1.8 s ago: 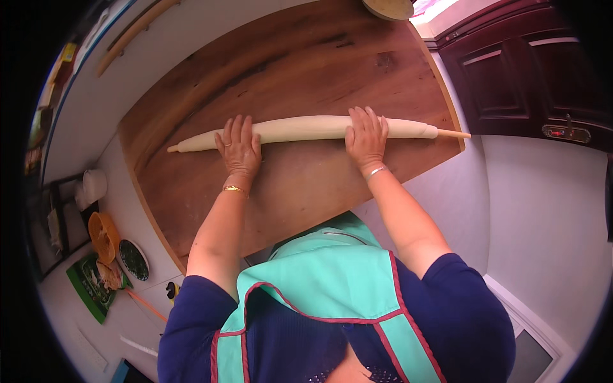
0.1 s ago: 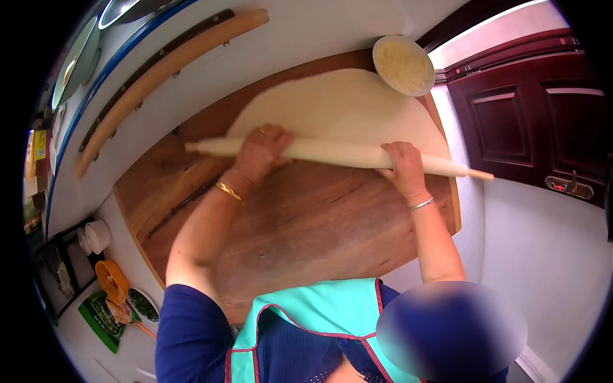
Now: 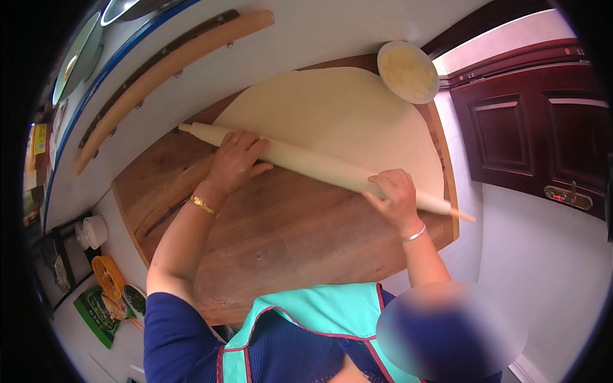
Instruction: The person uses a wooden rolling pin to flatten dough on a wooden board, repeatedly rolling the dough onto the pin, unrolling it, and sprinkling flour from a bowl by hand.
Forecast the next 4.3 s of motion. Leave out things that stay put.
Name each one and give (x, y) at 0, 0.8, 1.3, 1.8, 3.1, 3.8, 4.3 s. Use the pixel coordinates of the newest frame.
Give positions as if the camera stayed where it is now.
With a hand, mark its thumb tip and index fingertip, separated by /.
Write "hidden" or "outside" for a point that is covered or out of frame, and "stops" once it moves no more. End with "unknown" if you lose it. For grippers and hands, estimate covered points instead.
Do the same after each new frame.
long thin wooden rolling pin: (321, 168) (251, 228) (247, 270) (233, 289) (270, 286) (283, 277) (305, 281)
large sheet of dough: (330, 136) (298, 192) (280, 234) (269, 250) (268, 258) (276, 256) (274, 268)
left hand: (265, 163)/(269, 139) (205, 194)/(209, 185) (253, 261)/(245, 239) (257, 276)/(248, 257) (265, 293)/(249, 284) (271, 307)/(252, 302) (274, 307)/(279, 297)
right hand: (366, 195)/(373, 175) (292, 261)/(287, 245) (326, 315)/(329, 304) (304, 331)/(302, 323) (356, 276)/(360, 268) (305, 271)/(294, 270) (310, 300)/(296, 299)

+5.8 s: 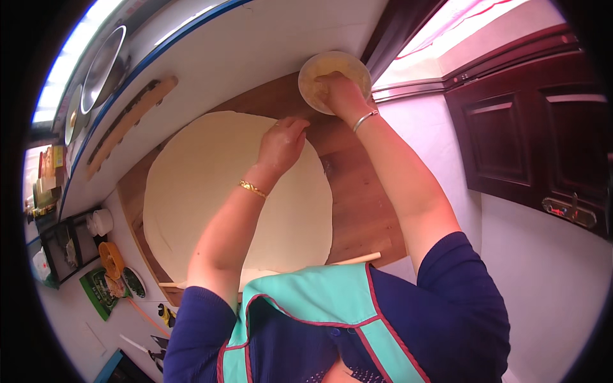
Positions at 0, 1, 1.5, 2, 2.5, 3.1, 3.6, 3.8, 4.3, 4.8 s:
long thin wooden rolling pin: (270, 278) (241, 277) (229, 279) (244, 281) (244, 286) (248, 288) (241, 261) (238, 261) (233, 252) (236, 224)
large sheet of dough: (238, 196) (205, 258) (201, 269) (209, 268) (210, 275) (212, 275) (210, 247) (204, 242) (198, 225) (208, 208)
left hand: (302, 131)/(307, 122) (251, 285)/(243, 274) (242, 286)/(237, 281) (244, 288)/(240, 282) (243, 287)/(239, 280) (242, 295)/(243, 290) (232, 257)/(224, 244) (237, 266)/(228, 253) (228, 247)/(220, 231) (194, 211)/(184, 198)
right hand: (321, 92)/(317, 82) (269, 201)/(271, 197) (200, 194)/(201, 193) (237, 263)/(236, 260) (254, 296)/(248, 291) (271, 293)/(261, 289) (245, 265)/(236, 249) (243, 271)/(236, 255) (235, 250)/(227, 233) (266, 205)/(273, 187)

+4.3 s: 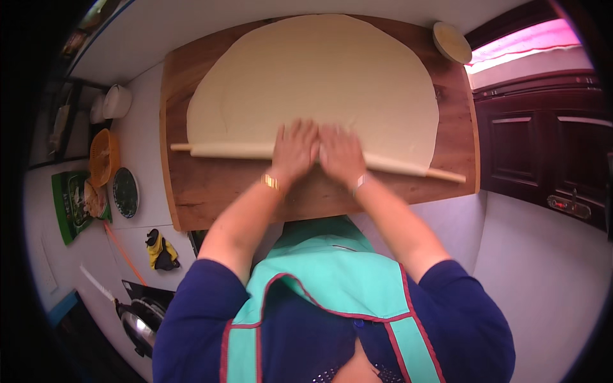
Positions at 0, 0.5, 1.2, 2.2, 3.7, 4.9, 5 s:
long thin wooden rolling pin: (316, 155) (325, 129) (324, 137) (317, 134) (332, 47) (331, 121) (333, 116)
large sheet of dough: (314, 94) (325, 88) (330, 84) (316, 83) (333, 37) (329, 120) (331, 116)
left hand: (316, 145)/(315, 124) (280, 99)/(275, 82) (240, 101)/(236, 86) (314, 126)/(311, 107) (325, 61)/(324, 39) (318, 108)/(318, 93) (322, 112)/(322, 95)
right hand: (322, 151)/(322, 128) (374, 114)/(384, 102) (387, 127)/(401, 111) (318, 132)/(324, 115) (335, 57)/(340, 39) (339, 107)/(341, 100) (332, 118)/(334, 107)

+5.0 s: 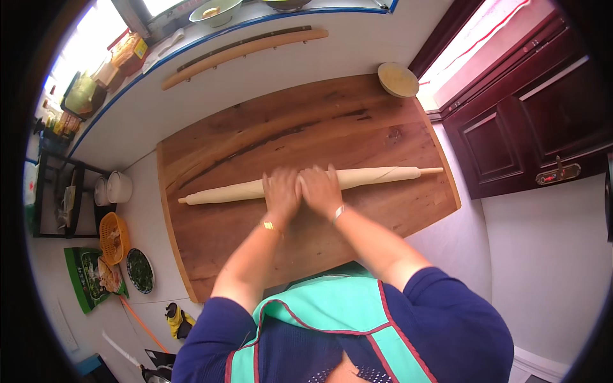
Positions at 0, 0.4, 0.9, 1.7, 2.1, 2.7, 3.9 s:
long thin wooden rolling pin: (306, 183) (303, 151) (298, 123) (313, 211) (313, 179) (307, 147) (320, 217)
large sheet of dough: (305, 183) (300, 151) (295, 123) (310, 211) (310, 179) (305, 147) (317, 217)
left hand: (296, 181)/(292, 166) (288, 147)/(285, 141) (260, 121)/(257, 122) (277, 190)/(272, 184) (295, 159)/(289, 146) (248, 143)/(243, 136) (266, 198)/(261, 198)
right hand: (306, 185)/(305, 174) (303, 147)/(305, 137) (322, 110)/(324, 112) (334, 185)/(338, 188) (313, 162)/(316, 155) (348, 132)/(349, 125) (352, 186)/(359, 182)

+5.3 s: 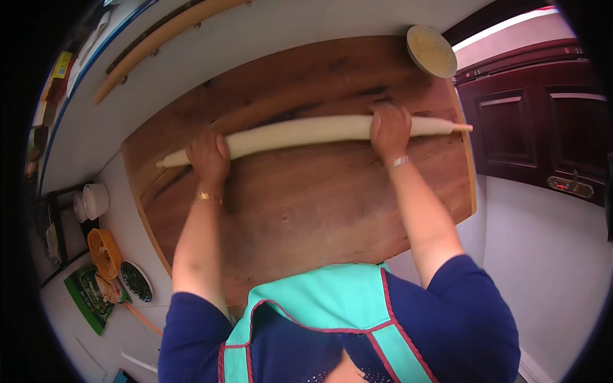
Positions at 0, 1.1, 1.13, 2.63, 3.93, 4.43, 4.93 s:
long thin wooden rolling pin: (308, 131) (323, 224) (323, 219) (299, 106) (320, 207) (315, 169) (308, 113)
large sheet of dough: (306, 131) (320, 224) (319, 219) (296, 107) (316, 207) (312, 169) (306, 110)
left hand: (222, 138)/(217, 137) (233, 205)/(226, 203) (253, 210)/(246, 205) (193, 117)/(192, 123) (229, 198)/(217, 184) (254, 153)/(242, 138) (244, 119)/(240, 107)
right hand: (376, 115)/(375, 114) (384, 185)/(385, 183) (363, 194)/(366, 189) (385, 84)/(387, 94) (389, 177)/(394, 162) (358, 136)/(364, 121) (370, 109)/(369, 100)

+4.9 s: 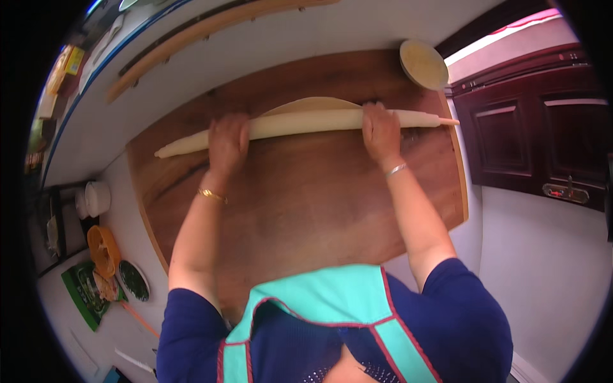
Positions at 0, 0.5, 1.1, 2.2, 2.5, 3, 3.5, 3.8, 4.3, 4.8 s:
long thin wooden rolling pin: (305, 122) (307, 145) (336, 129) (296, 235) (295, 263) (277, 273) (262, 280) (254, 289) (258, 299) (302, 260)
large sheet of dough: (303, 119) (306, 131) (336, 108) (314, 143) (310, 161) (303, 170) (299, 173) (293, 180) (292, 173) (292, 173)
left hand: (243, 125)/(240, 113) (253, 157)/(247, 140) (294, 135)/(294, 115) (298, 212)/(289, 207) (292, 257)/(288, 243) (287, 268)/(282, 262) (276, 270)/(271, 249) (263, 288)/(254, 271) (263, 294)/(251, 283) (279, 290)/(266, 280)
right hand: (364, 118)/(364, 109) (352, 150)/(357, 130) (381, 157)/(388, 139) (316, 254)/(319, 236) (327, 283)/(328, 271) (343, 290)/(345, 284) (330, 308)/(326, 299) (324, 314)/(317, 305) (321, 317)/(317, 308) (375, 272)/(376, 265)

